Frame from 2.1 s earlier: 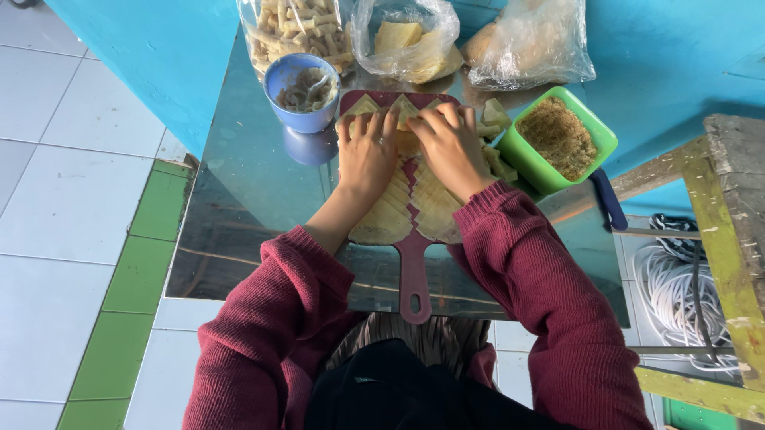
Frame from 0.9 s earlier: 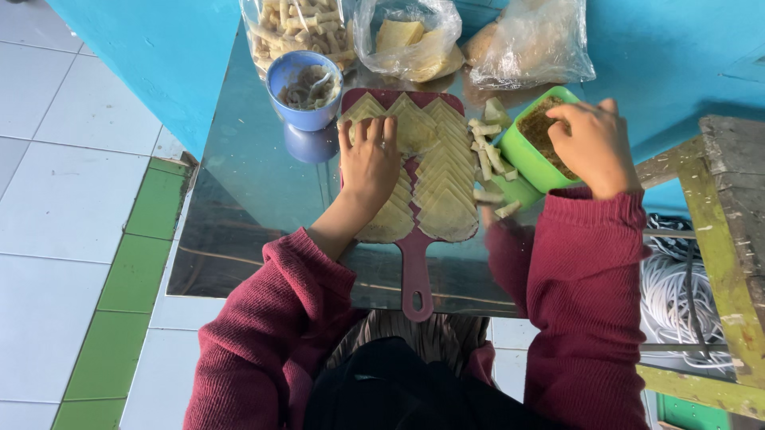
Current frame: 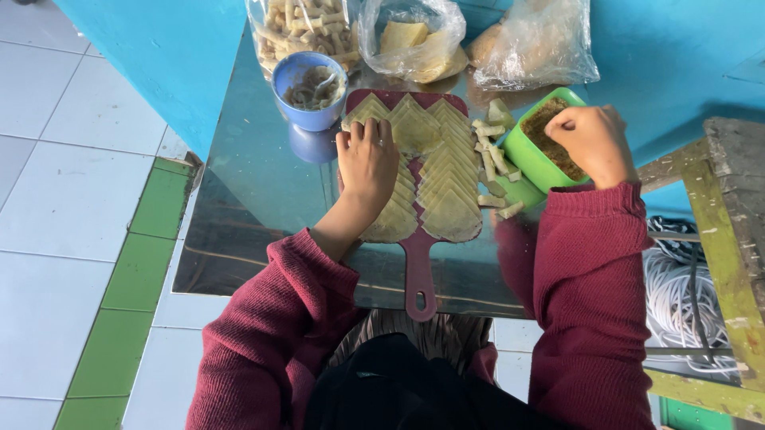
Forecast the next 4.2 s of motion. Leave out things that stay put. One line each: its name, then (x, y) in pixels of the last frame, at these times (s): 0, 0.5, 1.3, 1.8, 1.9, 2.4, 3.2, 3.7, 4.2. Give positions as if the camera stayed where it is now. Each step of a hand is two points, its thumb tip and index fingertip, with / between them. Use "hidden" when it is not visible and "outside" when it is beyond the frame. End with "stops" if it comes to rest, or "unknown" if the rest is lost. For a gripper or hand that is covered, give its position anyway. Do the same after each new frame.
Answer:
left hand: (390, 146)/(382, 135) (393, 144)/(385, 133) (403, 148)/(385, 131) (395, 139)/(386, 133) (395, 136)/(387, 130) (403, 131)/(395, 128) (409, 142)/(410, 137) (409, 144)/(405, 126) (397, 142)/(405, 136)
right hand: (547, 128)/(550, 127) (428, 122)/(429, 121) (419, 128)/(417, 125) (423, 133)/(419, 129) (419, 138)/(417, 132) (419, 129)/(427, 126) (429, 134)/(432, 129) (439, 145)/(417, 140) (436, 145)/(421, 142)

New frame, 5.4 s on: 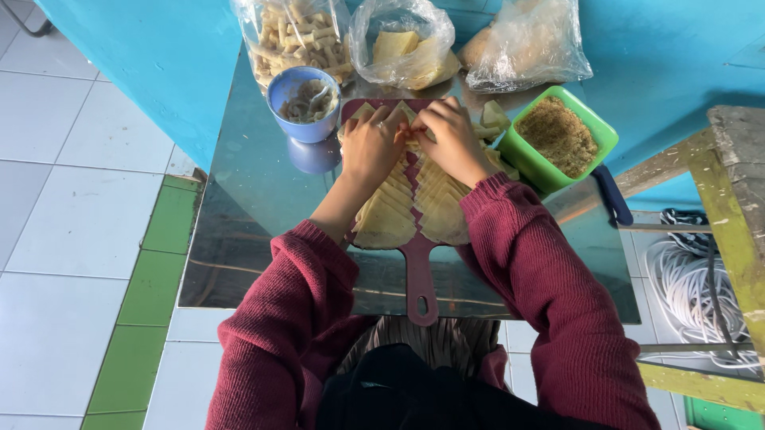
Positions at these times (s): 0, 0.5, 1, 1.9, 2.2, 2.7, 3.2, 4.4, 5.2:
triangular pastry wrapper: (405, 122) (406, 120) (407, 123) (408, 116) (405, 111) (469, 101) (493, 117) hidden hidden
left hand: (402, 133)/(400, 126) (404, 137)/(400, 134) (398, 132)/(401, 123) (399, 120)/(400, 104) (391, 127)/(393, 95) (389, 139)/(394, 117) (393, 147)/(398, 130) (391, 132)/(385, 122) (401, 143)/(389, 132)
right hand: (417, 134)/(416, 127) (414, 137)/(418, 133) (414, 128)/(417, 122) (420, 116)/(413, 108) (415, 119)/(407, 105) (472, 93)/(484, 99) (524, 135)/(529, 139) (405, 129)/(404, 122) (408, 141)/(407, 138)

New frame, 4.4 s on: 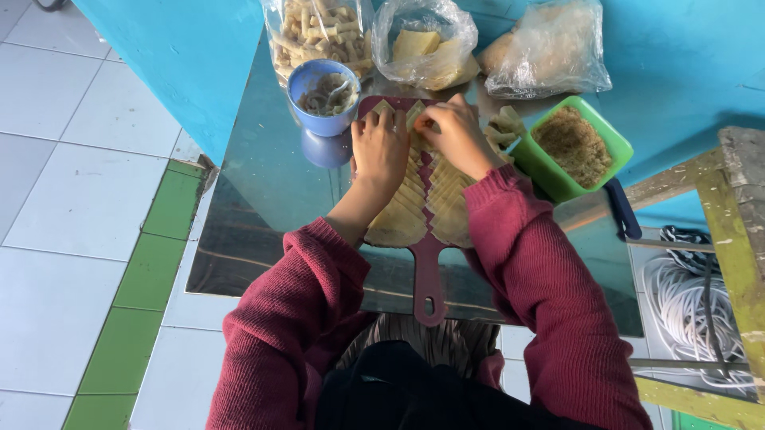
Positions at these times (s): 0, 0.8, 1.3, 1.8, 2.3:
left hand: (402, 131)/(397, 120) (412, 143)/(400, 131) (409, 150)/(404, 132) (409, 151)/(412, 139) (415, 151)/(414, 141)
right hand: (416, 129)/(416, 122) (419, 142)/(418, 138) (425, 145)/(432, 144) (442, 151)/(451, 147) (429, 141)/(434, 133)

